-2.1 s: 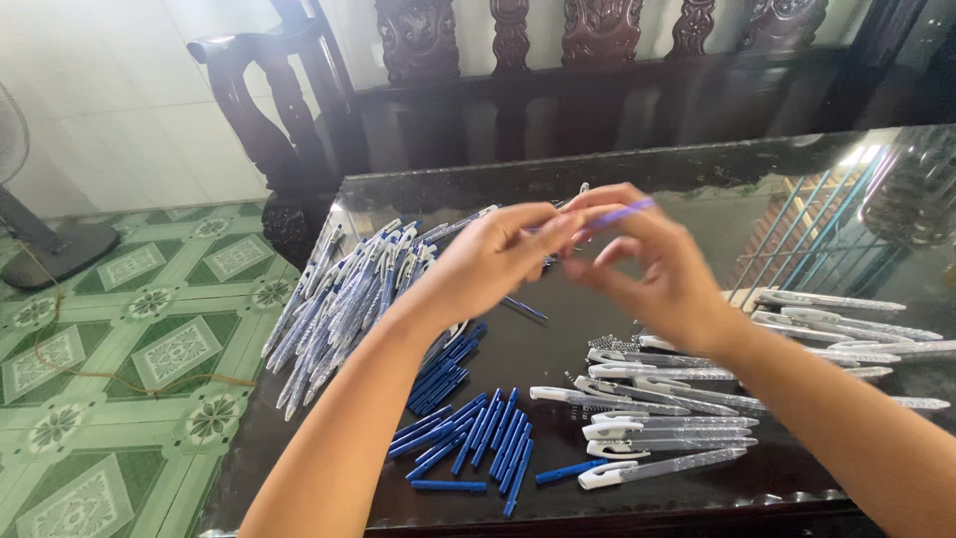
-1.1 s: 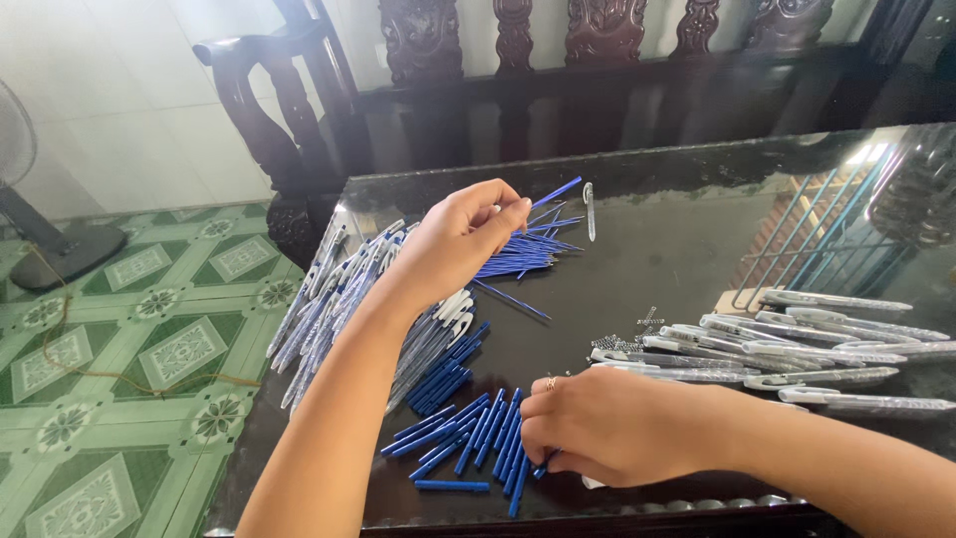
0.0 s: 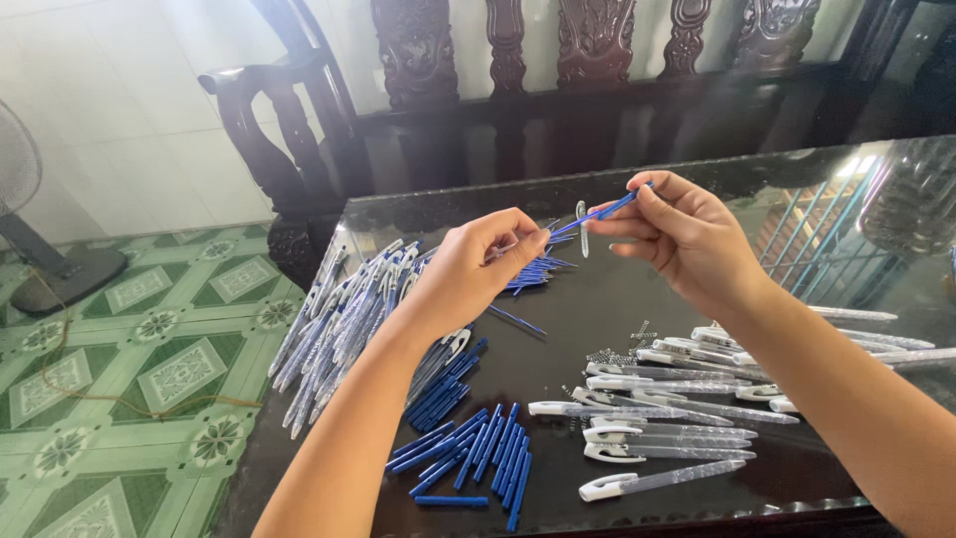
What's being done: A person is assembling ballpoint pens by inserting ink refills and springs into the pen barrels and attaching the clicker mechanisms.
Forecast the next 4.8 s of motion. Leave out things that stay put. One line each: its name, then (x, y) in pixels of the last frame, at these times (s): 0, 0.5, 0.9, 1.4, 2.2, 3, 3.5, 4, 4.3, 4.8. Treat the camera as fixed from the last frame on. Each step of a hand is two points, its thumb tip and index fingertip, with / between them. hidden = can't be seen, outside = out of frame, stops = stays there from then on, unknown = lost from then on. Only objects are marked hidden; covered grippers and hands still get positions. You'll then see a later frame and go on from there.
clear pen barrel with white clip: (503, 248) (503, 251) (505, 249) (516, 255) (551, 259) (562, 264) (566, 265) (553, 259) stops
dark blue clicker tube: (621, 202) (631, 194) (623, 202) (586, 236) (599, 237) hidden hidden (599, 246) (598, 248) hidden
left hand: (541, 237)/(542, 252) (543, 236)/(544, 252) (543, 236)/(544, 248) (550, 248)/(555, 253) (549, 265)/(554, 272) (572, 272)/(564, 256) (575, 272)/(566, 258) (562, 266)/(563, 246) (561, 267)/(562, 251) (556, 272)/(559, 258)
right hand: (644, 189)/(631, 191) (654, 183)/(644, 181) (639, 194)/(632, 191) (610, 230)/(590, 219) (621, 226)/(612, 224) (605, 232)/(628, 286) (601, 226)/(645, 289) (610, 242)/(605, 246) (605, 253)/(616, 266) (600, 245)/(615, 281)

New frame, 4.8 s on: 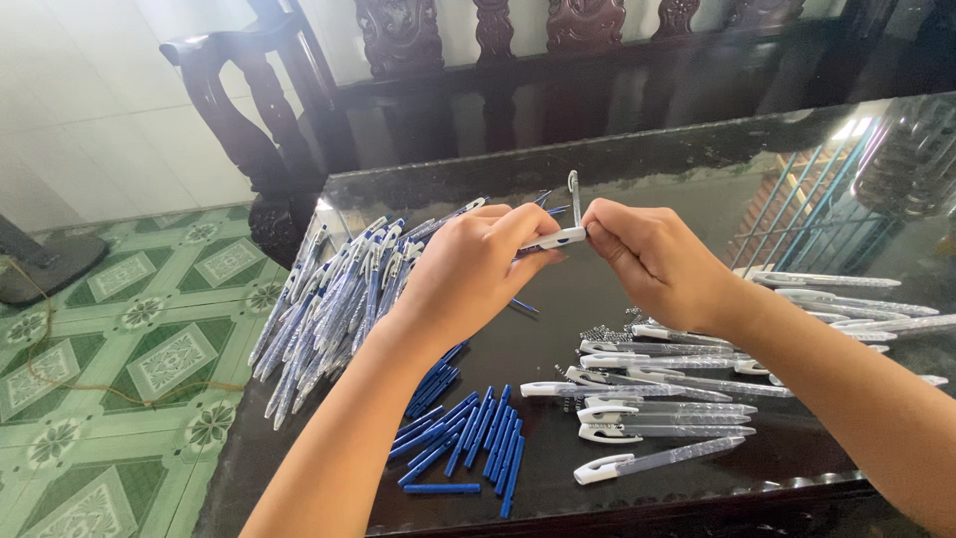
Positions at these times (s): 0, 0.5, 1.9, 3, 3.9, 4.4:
clear pen barrel with white clip: (542, 244) (435, 210) (701, 214) (762, 227) stops
clear pen barrel with white clip: hidden hidden hidden (689, 324) (536, 257) (556, 254)
small metal spring: hidden hidden hidden hidden (635, 278) (608, 244)
left hand: (544, 251)/(547, 236) (451, 224)/(432, 226) (491, 303)/(504, 295) (560, 295)/(559, 288) (554, 232)/(551, 262) (555, 267)/(560, 271)
right hand: (591, 221)/(607, 259) (589, 223)/(601, 231) (678, 220)/(687, 206) (652, 323)/(647, 307) (645, 298)/(647, 283) (619, 252)/(616, 253)

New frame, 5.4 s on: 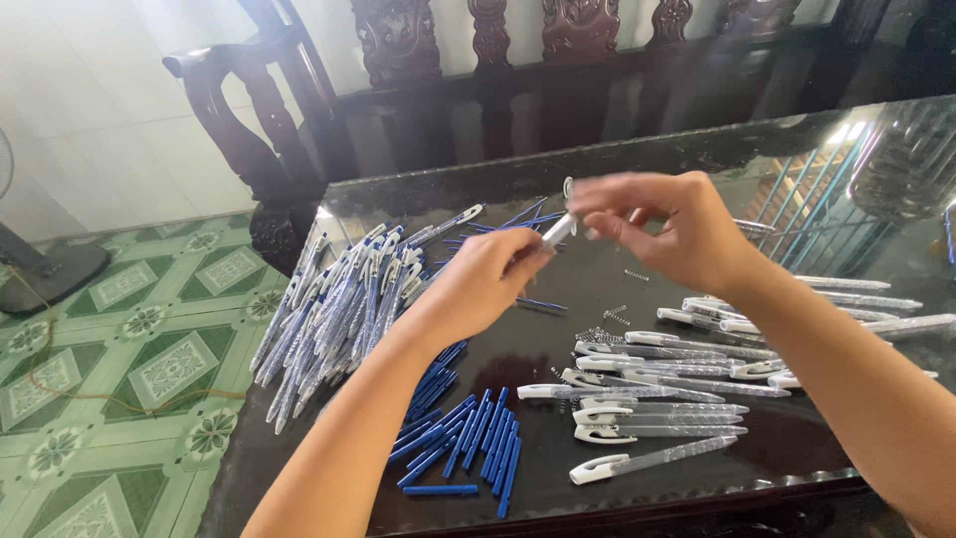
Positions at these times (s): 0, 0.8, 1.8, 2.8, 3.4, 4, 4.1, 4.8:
clear pen barrel with white clip: (545, 241) (539, 228) (539, 239) (503, 224) (506, 234) (519, 252) (522, 249) (540, 258)
thin blue ink refill: hidden (614, 153) (592, 178) (555, 186) (574, 199) (567, 225) (564, 231) hidden
dark blue clicker tube: hidden hidden hidden (553, 338) (639, 179) (620, 203) (617, 215) (583, 224)
left hand: (536, 259)/(541, 261) (533, 252)/(535, 253) (554, 210)/(566, 227) (522, 209)/(513, 229) (536, 222)/(524, 237) (548, 238)/(538, 247) (545, 239)/(541, 238) (552, 247)/(569, 250)
right hand: (587, 223)/(572, 206) (595, 211)/(588, 209) (554, 274)/(536, 240) (570, 348)/(561, 341) (626, 188)/(601, 183) (592, 220)/(590, 193) (587, 229)/(590, 215) (575, 234)/(575, 213)

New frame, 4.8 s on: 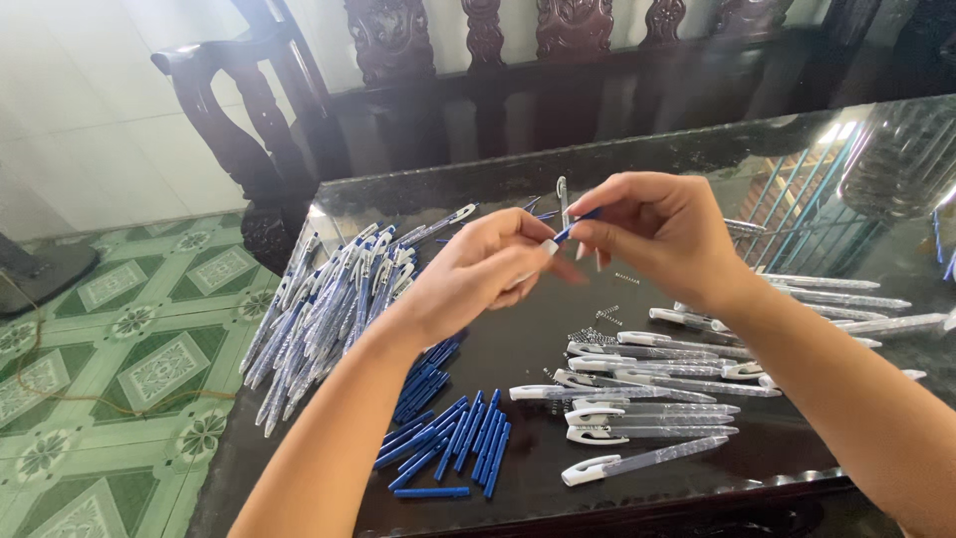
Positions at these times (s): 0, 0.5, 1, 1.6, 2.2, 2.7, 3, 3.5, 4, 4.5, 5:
clear pen barrel with white clip: (535, 260) (522, 245) (540, 249) (543, 253) (693, 228) (725, 251) stops
small metal spring: (626, 278) (626, 278) (626, 278) (626, 278) (626, 278) (626, 278) (625, 276) (623, 274) (567, 248) (563, 243) hidden
clear pen barrel with white clip: hidden hidden (732, 314) (732, 314) (732, 314) (732, 314) (650, 285) (525, 253) (530, 263) (537, 262) (529, 228)
left hand: (547, 249)/(564, 252) (532, 262)/(538, 235) (536, 260)/(542, 250) (539, 276)/(541, 245) (511, 268)/(499, 250) (512, 272)/(500, 259) (580, 289)/(562, 252) (520, 266)/(511, 280) (524, 274)/(519, 289) (530, 273)/(521, 293) (538, 246)/(532, 271)
right hand: (570, 236)/(570, 215) (580, 232)/(582, 199) (573, 223)/(593, 252) (577, 234)/(576, 259) (724, 217)/(744, 212) (695, 316)/(700, 310) (627, 267)/(617, 265) (623, 290)/(626, 271) (575, 249)/(573, 251) (570, 239)/(569, 240) (572, 221)/(549, 160)

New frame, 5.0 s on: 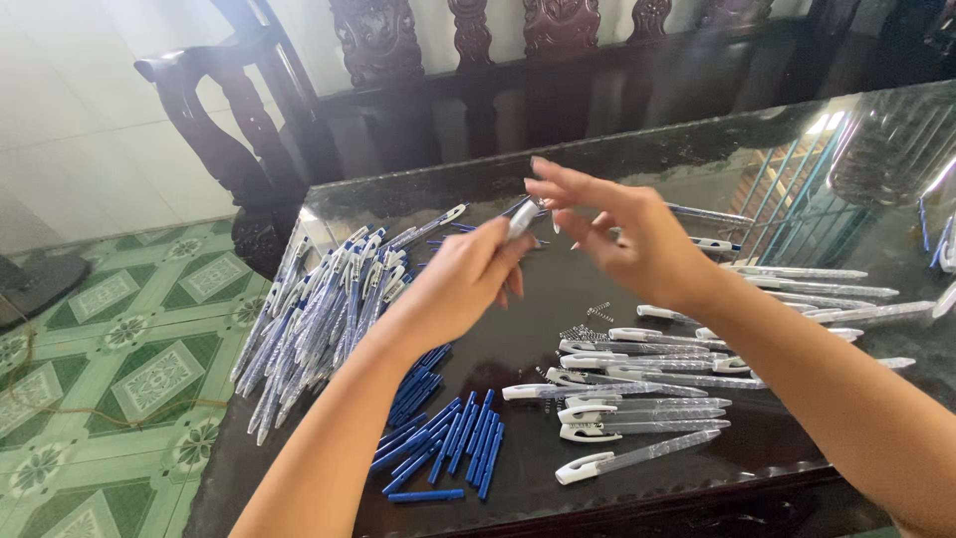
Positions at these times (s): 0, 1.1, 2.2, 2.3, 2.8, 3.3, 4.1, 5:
clear pen barrel with white clip: (515, 227) (474, 210) (481, 227) (473, 223) (437, 200) (449, 211) (469, 228) (478, 238)
thin blue ink refill: hidden (534, 151) (531, 161) (497, 137) (472, 137) (508, 200) (523, 197) hidden
dark blue clicker tube: hidden (490, 464) (490, 464) (490, 464) (489, 477) (581, 160) (577, 157) (520, 210)
left hand: (526, 245)/(521, 269) (481, 217)/(500, 196) (500, 189)/(515, 228) (463, 173)/(492, 206) (454, 176)/(473, 173) (486, 225)/(493, 229) (497, 215)/(507, 226) (494, 247)/(507, 197)
right hand: (559, 219)/(534, 159) (540, 190)/(535, 187) (504, 222)/(515, 210) (519, 278)/(512, 287) (497, 472)/(493, 478) (590, 149)/(575, 139) (586, 146)/(578, 145) (543, 198)/(535, 191)

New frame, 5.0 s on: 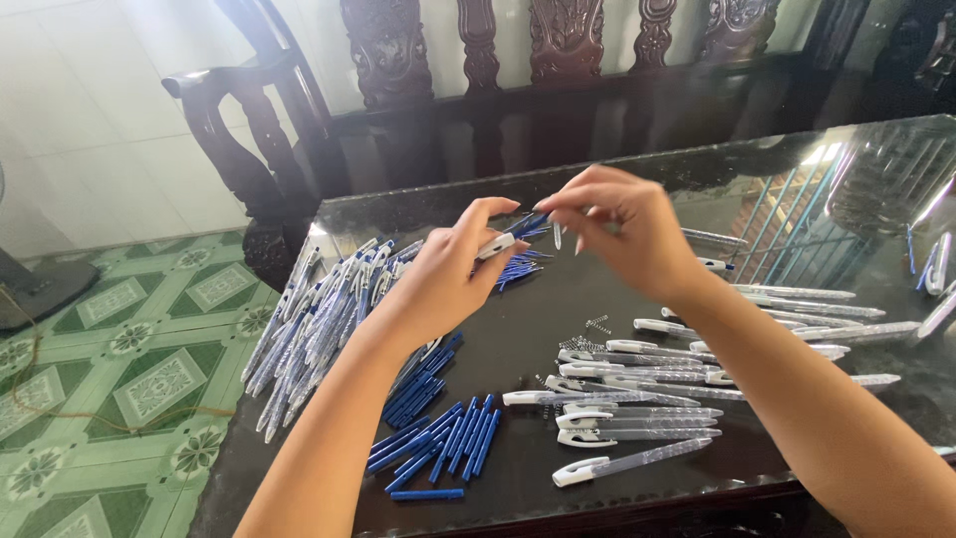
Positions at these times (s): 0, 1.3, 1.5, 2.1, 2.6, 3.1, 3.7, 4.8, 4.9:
clear pen barrel with white clip: (490, 250) (495, 262) (501, 258) (511, 228) (646, 204) (655, 246) hidden hidden hidden
dark blue clicker tube: (529, 226) (524, 248) hidden hidden hidden hidden hidden hidden hidden
clear pen barrel with white clip: hidden hidden hidden (723, 320) (723, 320) (723, 320) (657, 284) (517, 278) (517, 279)
small metal spring: hidden hidden hidden hidden (599, 321) (599, 321) (599, 321) (569, 265) (561, 259)
left hand: (504, 259)/(518, 212) (515, 269)/(524, 218) (518, 281)/(506, 239) (496, 245)/(506, 229) (474, 255)/(469, 240) (484, 270)/(474, 262) (522, 281)/(516, 261) (521, 291)/(498, 308) (520, 292)/(501, 308)
right hand: (551, 214)/(543, 208) (532, 259)/(529, 248) (539, 244)/(543, 240) (560, 206)/(561, 233) (697, 191)/(693, 199) (693, 280)/(684, 263) (611, 272)/(605, 271) (586, 273)/(584, 273) (577, 269)/(576, 267)

